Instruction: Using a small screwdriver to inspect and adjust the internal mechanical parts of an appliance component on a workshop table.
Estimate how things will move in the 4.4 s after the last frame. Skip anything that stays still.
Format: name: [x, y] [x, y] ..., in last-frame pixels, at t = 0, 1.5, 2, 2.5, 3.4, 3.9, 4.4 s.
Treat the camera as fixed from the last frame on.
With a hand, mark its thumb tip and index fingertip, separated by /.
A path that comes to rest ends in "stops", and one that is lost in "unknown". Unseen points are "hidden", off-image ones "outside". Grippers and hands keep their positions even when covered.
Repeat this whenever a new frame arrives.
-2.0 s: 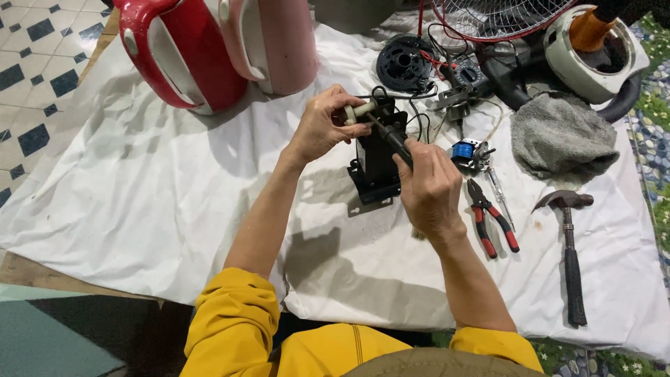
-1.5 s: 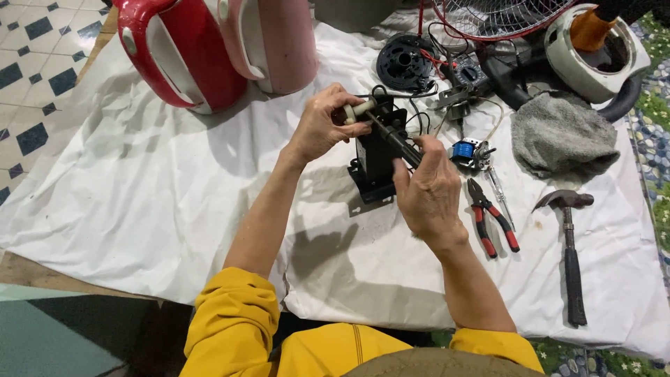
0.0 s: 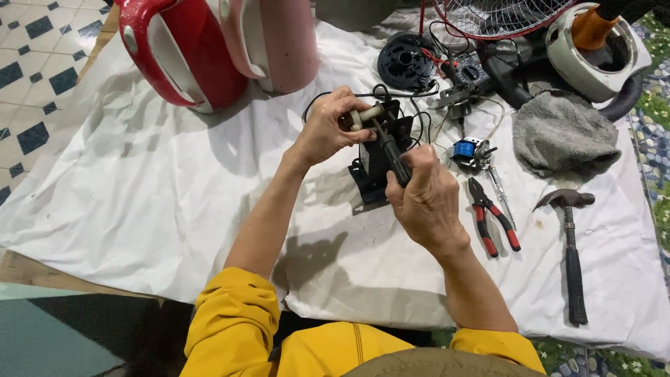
black-handled screwdriver: [394, 155] [396, 157] [395, 156] [398, 154] [423, 151] [410, 150] [402, 151]
right hand: [393, 172]/[408, 159] [394, 170]/[408, 162] [389, 167]/[409, 171] [400, 158]/[413, 172] [429, 160]/[443, 152] [412, 162]/[420, 149] [406, 162]/[408, 152]

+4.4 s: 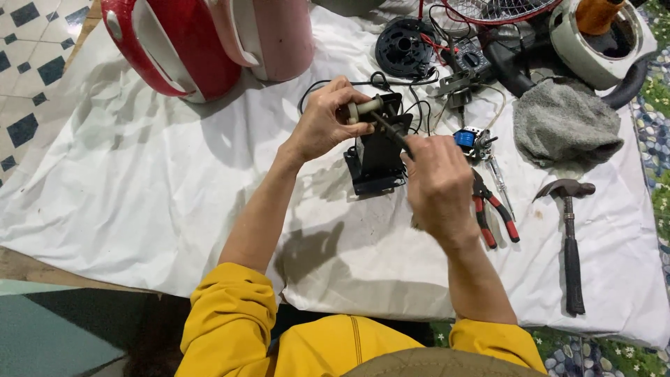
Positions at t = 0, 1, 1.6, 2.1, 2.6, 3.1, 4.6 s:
black-handled screwdriver: [400, 141] [393, 151] [399, 156] [403, 184] [397, 181] [394, 178] [384, 194]
left hand: [374, 129]/[369, 102] [371, 136]/[370, 110] [361, 146]/[366, 109] [374, 170]/[368, 128] [384, 165]/[371, 130] stops
right hand: [404, 153]/[406, 142] [391, 157]/[403, 159] [399, 161]/[412, 162] [407, 192]/[409, 179] [394, 185]/[399, 178] [395, 186]/[399, 178] [390, 184]/[375, 190]

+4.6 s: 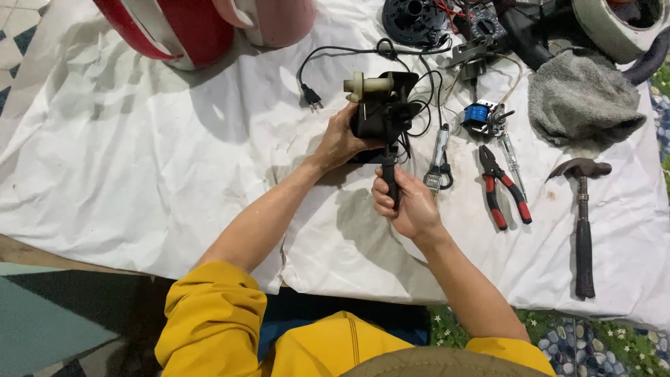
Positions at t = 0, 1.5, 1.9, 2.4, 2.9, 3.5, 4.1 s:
black-handled screwdriver: [389, 176] [408, 155] [407, 159] [407, 159] [401, 155] [401, 160] [396, 161]
black appliance component with cream fitting and power cord: [379, 118] [382, 94] stops
left hand: [387, 144]/[373, 102] [379, 106]/[371, 79] [378, 98]/[367, 69] [378, 97]/[367, 68] [377, 97]/[367, 68] [375, 103]/[364, 73] [380, 104]/[368, 76]
right hand: [396, 165]/[379, 171] [402, 159]/[406, 151] [407, 163]/[411, 153] [405, 164]/[409, 154] [402, 166]/[403, 156] [411, 160]/[400, 164] [402, 162]/[392, 168]

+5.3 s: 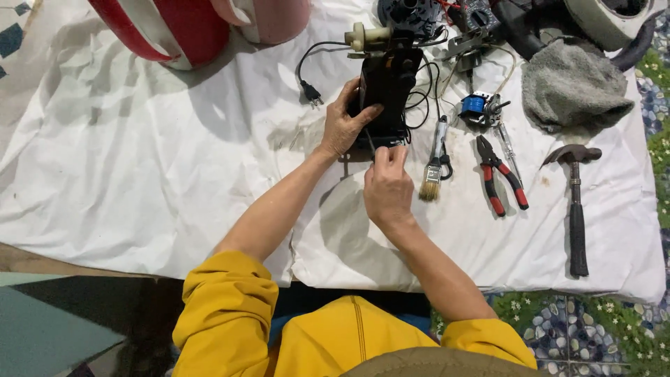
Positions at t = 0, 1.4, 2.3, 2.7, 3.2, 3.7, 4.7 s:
black-handled screwdriver: [373, 151] [367, 170] [382, 154] [381, 162] stops
right hand: [373, 164]/[379, 156] [372, 162]/[363, 167] [379, 163]/[388, 147] [377, 164]/[385, 155] [376, 163]/[383, 154] stops

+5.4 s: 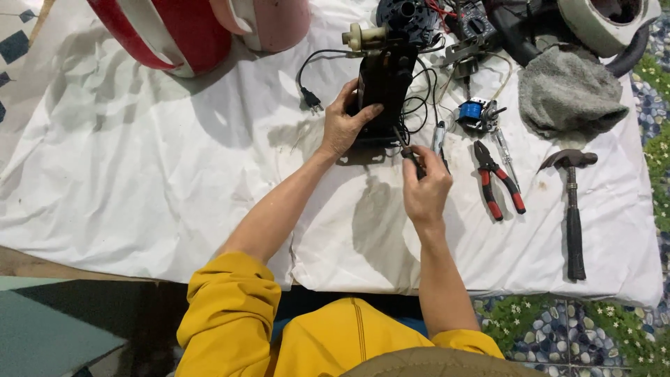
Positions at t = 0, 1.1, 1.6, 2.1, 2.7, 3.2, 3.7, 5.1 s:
black-handled screwdriver: [409, 155] [404, 155] [402, 156] [402, 159] [399, 164] [399, 156] [415, 117] [397, 106]
right hand: [407, 158]/[412, 146] [406, 155]/[410, 148] [399, 158]/[406, 158] [400, 164]/[412, 156] [404, 154]/[391, 164] [396, 159]/[401, 161] [411, 121]/[417, 114] [401, 123]/[404, 108]

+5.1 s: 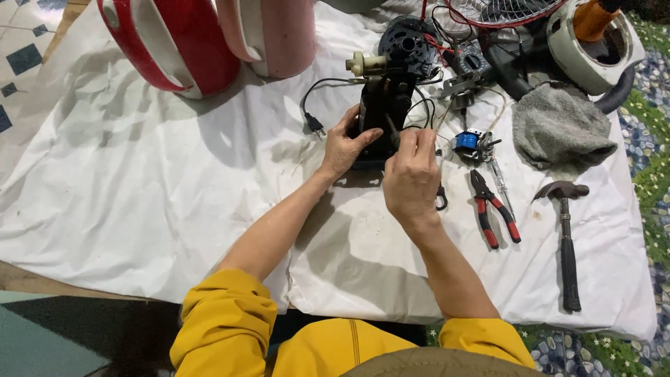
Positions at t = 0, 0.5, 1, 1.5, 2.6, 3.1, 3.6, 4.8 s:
black-handled screwdriver: [396, 136] [401, 141] [404, 142] [406, 148] [405, 150] [419, 154] [418, 176] [407, 176]
right hand: [399, 152]/[403, 138] [387, 138]/[405, 134] [402, 144]/[411, 138] [406, 155]/[414, 146] [392, 161]/[417, 141] [408, 154]/[427, 146] [413, 175]/[417, 174] [405, 178]/[410, 183]

